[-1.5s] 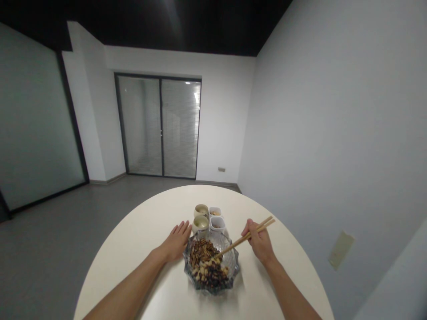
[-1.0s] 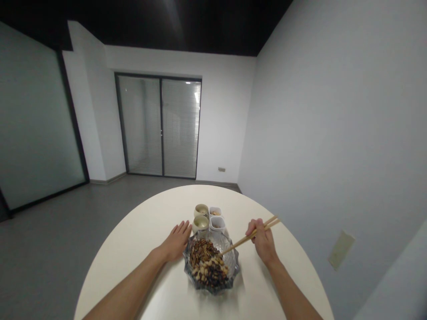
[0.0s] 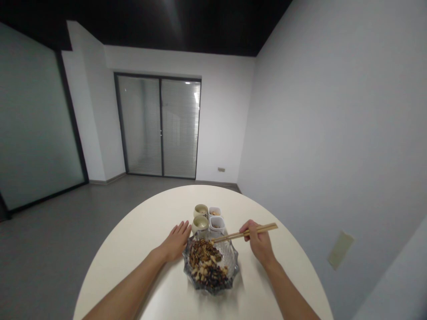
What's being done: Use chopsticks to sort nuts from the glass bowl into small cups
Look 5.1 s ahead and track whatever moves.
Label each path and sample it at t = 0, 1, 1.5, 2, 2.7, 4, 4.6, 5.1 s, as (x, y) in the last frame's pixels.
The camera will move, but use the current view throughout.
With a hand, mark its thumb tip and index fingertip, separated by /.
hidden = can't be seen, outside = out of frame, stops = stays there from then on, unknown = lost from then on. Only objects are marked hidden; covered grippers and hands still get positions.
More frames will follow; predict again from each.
pair of wooden chopsticks: (245, 233) (242, 233) (243, 233) (244, 233) (246, 231) (248, 223) (236, 238) (232, 239)
right hand: (249, 221)/(241, 233) (242, 221)/(240, 234) (243, 221)/(239, 233) (242, 222)/(241, 237) (247, 220)/(241, 231) (249, 217)/(244, 223) (234, 230)/(233, 241) (230, 232)/(230, 245)

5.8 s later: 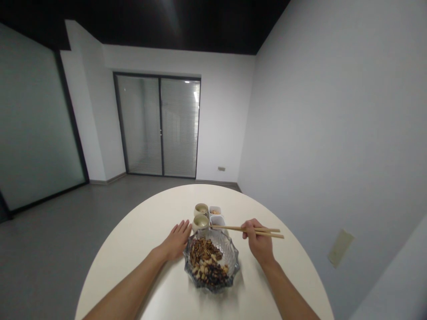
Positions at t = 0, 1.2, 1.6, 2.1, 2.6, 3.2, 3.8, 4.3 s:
pair of wooden chopsticks: (247, 230) (259, 228) (250, 238) (250, 238) (242, 238) (248, 233) (249, 231) (254, 228)
right hand: (246, 221)/(242, 231) (261, 217)/(253, 229) (254, 221)/(249, 237) (253, 221)/(248, 238) (244, 223)/(240, 239) (252, 220)/(245, 233) (252, 219)/(246, 231) (257, 219)/(250, 229)

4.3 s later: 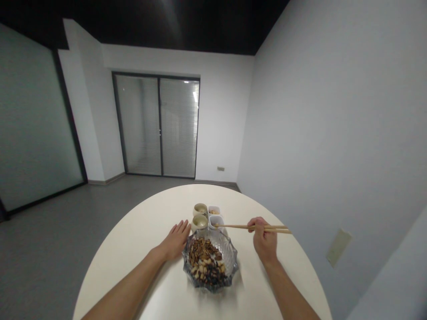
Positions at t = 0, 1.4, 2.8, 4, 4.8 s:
pair of wooden chopsticks: (253, 228) (242, 233) (238, 234) (251, 221) (232, 208)
right hand: (256, 218)/(249, 228) (244, 222)/(238, 233) (238, 223)/(233, 234) (253, 211)/(246, 219) (227, 199)/(230, 211)

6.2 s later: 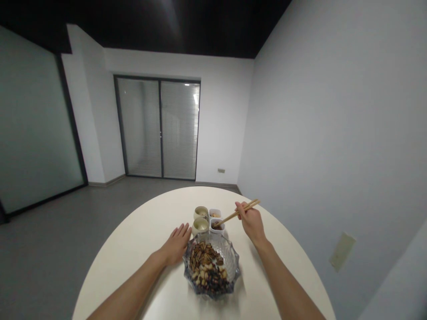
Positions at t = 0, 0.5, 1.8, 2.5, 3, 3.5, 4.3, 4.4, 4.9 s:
pair of wooden chopsticks: (238, 213) (250, 217) (237, 233) (242, 230) (249, 223) (251, 227) (244, 236) stops
right hand: (238, 202)/(236, 214) (251, 207)/(247, 218) (234, 227)/(234, 235) (239, 222)/(240, 232) (247, 216)/(246, 223) (254, 215)/(250, 226) (241, 221)/(242, 234) stops

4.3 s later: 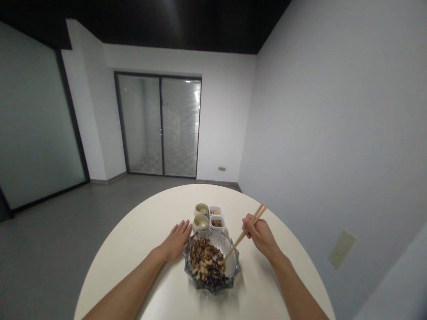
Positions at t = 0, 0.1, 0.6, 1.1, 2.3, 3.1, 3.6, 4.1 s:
pair of wooden chopsticks: (245, 233) (244, 232) (246, 233) (241, 236) (243, 211) (247, 222) (234, 236) (237, 233)
right hand: (242, 217)/(243, 230) (242, 217)/(242, 230) (244, 216)/(243, 232) (238, 220)/(239, 234) (245, 205)/(241, 211) (248, 211)/(245, 219) (229, 234)/(233, 232) (231, 231)/(234, 232)

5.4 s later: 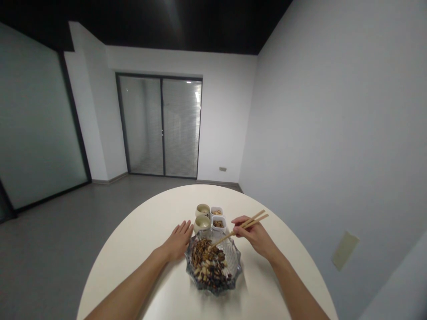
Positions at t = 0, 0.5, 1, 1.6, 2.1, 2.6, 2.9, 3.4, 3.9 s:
pair of wooden chopsticks: (238, 230) (238, 230) (237, 228) (230, 202) (226, 205) (250, 228) (249, 234) (246, 236) (247, 228)
left hand: (192, 240)/(194, 225) (192, 241)/(195, 225) (190, 241)/(193, 225) (189, 241)/(193, 225) (193, 238)/(192, 227) (198, 237)/(196, 238) stops
right hand: (234, 227)/(232, 224) (232, 228)/(231, 224) (233, 225)/(232, 222) (221, 200)/(221, 199) (221, 203)/(220, 204) (246, 222)/(248, 225) (243, 230)/(244, 233) (240, 233)/(241, 235) (239, 226)/(240, 227)

